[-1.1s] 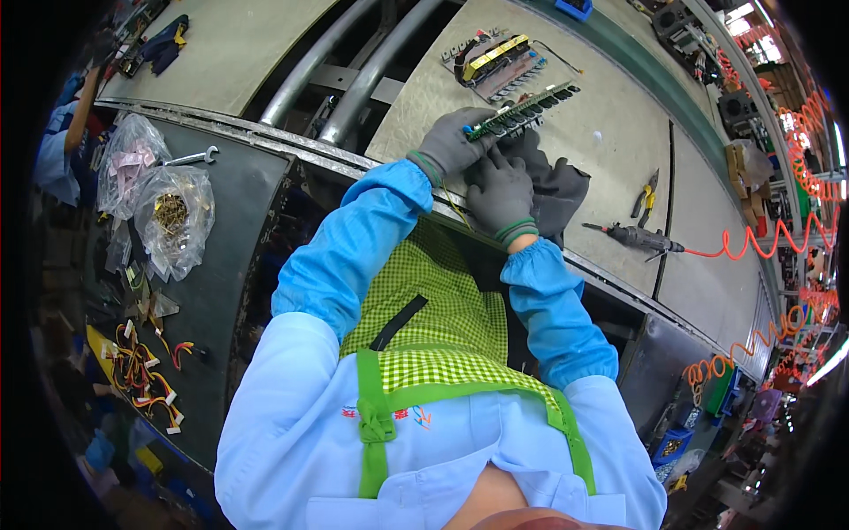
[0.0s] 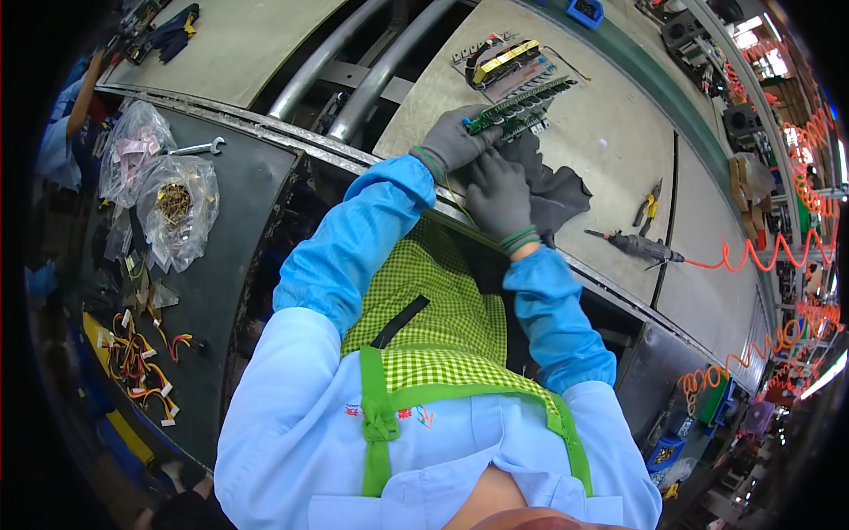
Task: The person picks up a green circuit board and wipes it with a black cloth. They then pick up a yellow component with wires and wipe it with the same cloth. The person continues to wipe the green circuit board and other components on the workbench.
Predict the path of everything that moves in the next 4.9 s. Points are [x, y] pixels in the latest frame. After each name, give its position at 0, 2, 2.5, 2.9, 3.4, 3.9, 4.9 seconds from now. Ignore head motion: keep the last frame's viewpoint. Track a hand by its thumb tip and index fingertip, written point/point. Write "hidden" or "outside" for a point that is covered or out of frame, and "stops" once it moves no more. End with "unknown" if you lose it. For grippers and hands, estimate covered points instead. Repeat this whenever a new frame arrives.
green circuit board: [520, 107] [491, 136] [485, 126] [471, 118] [461, 111] [469, 119] [478, 160]
black cloth: [550, 189] [592, 160] [568, 139] [568, 139] [568, 139] [568, 139] [563, 155]
gray conveyor pallet board: [714, 265] [714, 265] [714, 265] [714, 273] [701, 270] [708, 278] [729, 213]
left hand: [499, 132]/[498, 118] [469, 129]/[470, 127] [454, 146]/[454, 101] [428, 124]/[414, 108] [411, 138]/[399, 107] [418, 150]/[396, 114] [437, 157]/[442, 167]
right hand: [482, 181]/[486, 154] [598, 155]/[610, 133] [639, 289]/[652, 280] [651, 284]/[661, 282] [641, 262]/[659, 262] [654, 278]/[670, 278] [556, 90]/[548, 96]

